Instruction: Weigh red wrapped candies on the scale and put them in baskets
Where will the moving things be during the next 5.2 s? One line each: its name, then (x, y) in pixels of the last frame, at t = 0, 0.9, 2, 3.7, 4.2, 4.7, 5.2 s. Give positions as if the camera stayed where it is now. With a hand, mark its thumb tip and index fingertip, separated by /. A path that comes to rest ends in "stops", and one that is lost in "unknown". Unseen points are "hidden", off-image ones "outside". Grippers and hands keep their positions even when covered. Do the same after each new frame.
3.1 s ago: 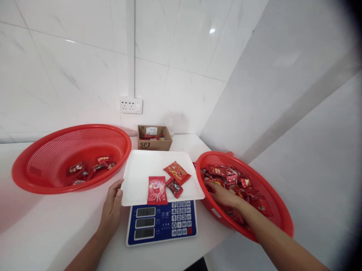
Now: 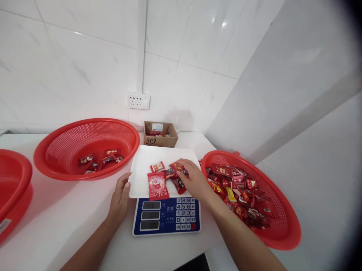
small red, white and gold candy: (157, 167) (157, 167) (174, 181) (167, 186) stops
right hand: (179, 171)/(174, 163) (161, 185)/(158, 177) (174, 187)/(181, 191) (213, 188)/(208, 195) (217, 185)/(213, 182) (214, 193)/(210, 188) (244, 180)/(246, 177)

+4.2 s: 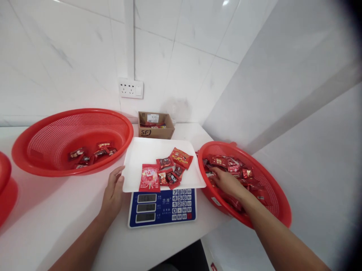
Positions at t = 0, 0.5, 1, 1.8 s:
right hand: (214, 176)/(209, 172) (210, 184)/(206, 178) (240, 170)/(242, 167) (227, 162)/(229, 162)

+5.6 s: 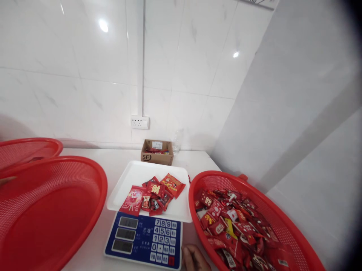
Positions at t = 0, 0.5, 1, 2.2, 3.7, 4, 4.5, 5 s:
pink and red candy packet: (133, 200) (133, 200) (133, 200) (102, 161) stops
small red candy with gold emblem: (156, 189) (156, 189) (156, 189) (156, 189) hidden (166, 206) (141, 182) hidden

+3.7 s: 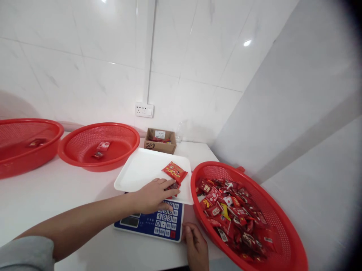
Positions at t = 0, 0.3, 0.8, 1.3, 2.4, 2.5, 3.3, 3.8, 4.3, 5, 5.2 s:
orange-red packet with gold lettering: (175, 172) (175, 172) (175, 172) (175, 172) (126, 148) (124, 149) (113, 156) stops
small red candy with gold emblem: hidden (170, 189) (147, 167) hidden hidden hidden hidden hidden hidden hidden hidden
small bright red candy with yellow lettering: hidden hidden hidden hidden hidden hidden hidden hidden hidden (215, 183) (212, 174)
white and maroon double-happiness packet: hidden hidden hidden hidden hidden hidden hidden hidden hidden (231, 177) (237, 173)
dark red candy with black label: hidden hidden hidden hidden hidden hidden hidden hidden hidden (222, 174) (225, 167)
red packet with white round patterns: hidden hidden hidden hidden hidden hidden hidden hidden hidden (221, 192) (217, 186)
left hand: (172, 211)/(180, 194) (174, 205)/(174, 193) (152, 168)/(149, 167) (143, 153)/(142, 147) (133, 151)/(131, 141) (128, 153)/(126, 142) (123, 180)/(128, 167) (123, 179)/(127, 171) (123, 179)/(127, 172) (124, 179)/(128, 172) (120, 177)/(122, 168)
right hand: (186, 226)/(180, 229) (186, 226)/(180, 230) (186, 226)/(179, 229) (185, 226)/(180, 230) (185, 226)/(180, 231) (185, 226)/(180, 231) (208, 211)/(201, 206) (202, 200)/(204, 198) (197, 188)/(198, 180) (220, 178)/(221, 171) (219, 171)/(224, 167)

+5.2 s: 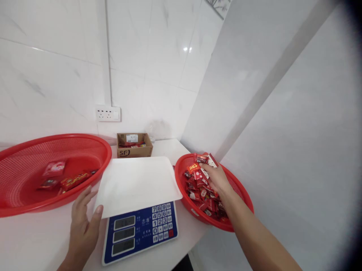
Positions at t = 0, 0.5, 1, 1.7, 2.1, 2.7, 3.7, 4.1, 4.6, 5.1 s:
small bright red candy with yellow lettering: (193, 167) (149, 174) (140, 167) (148, 171) (144, 177) (141, 182) stops
white and maroon double-happiness packet: (211, 161) (173, 170) (180, 164) (174, 165) (175, 165) (163, 169) (152, 169) (150, 170) (148, 169) (155, 167)
dark red candy with black label: (201, 159) (162, 162) (166, 155) (158, 158) (160, 158) (147, 170) (131, 164) (130, 163) (130, 159) (146, 180)
red packet with white round patterns: (199, 176) (154, 184) (159, 170) (157, 171) (155, 172) (148, 184) (161, 191) (162, 193) (155, 192) (153, 194)
left hand: (99, 205)/(98, 192) (152, 177)/(152, 166) (140, 167)/(140, 162) (150, 172)/(151, 168) (144, 177)/(149, 178) (142, 167)/(143, 163) (141, 165)/(143, 171) (139, 162)/(142, 167) (141, 165)/(146, 162) (145, 167)/(147, 176)
right hand: (199, 163)/(201, 159) (158, 167)/(161, 153) (164, 160)/(167, 153) (158, 163)/(159, 156) (161, 162)/(161, 156) (158, 161)/(151, 157) (153, 165)/(157, 179) (156, 162)/(161, 185) (146, 182)/(142, 168) (143, 173)/(144, 175)

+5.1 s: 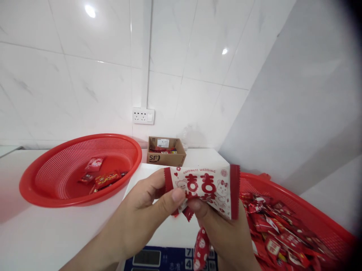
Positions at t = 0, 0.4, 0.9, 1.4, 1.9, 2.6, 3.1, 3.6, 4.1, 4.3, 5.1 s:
white and maroon double-happiness packet: (202, 190) (189, 175) (211, 192) (199, 186) (194, 183) (197, 185) (196, 184) (197, 173) (172, 197) hidden hidden
dark red candy with black label: (187, 212) (157, 171) (165, 174) (179, 207) (179, 210) (181, 212) (183, 209) (157, 174) (167, 171) (184, 202) hidden
red packet with white round patterns: (201, 248) (210, 246) (227, 245) (224, 246) (222, 250) (224, 250) (220, 251) (209, 235) (203, 225) (206, 216) (216, 216)
left hand: (187, 188)/(186, 202) (173, 179)/(182, 173) (184, 194)/(179, 168) (176, 182)/(183, 191) (168, 175)/(185, 181) (169, 175)/(190, 189) (181, 191)/(186, 200) (168, 173)/(169, 171) (171, 176)/(172, 170) (204, 224)/(197, 215) (200, 211)/(210, 220)
right hand: (182, 196)/(182, 199) (199, 192)/(198, 170) (219, 187)/(227, 186) (228, 177)/(222, 160) (196, 192)/(200, 214) (201, 192)/(210, 217) (198, 191)/(207, 214) unknown

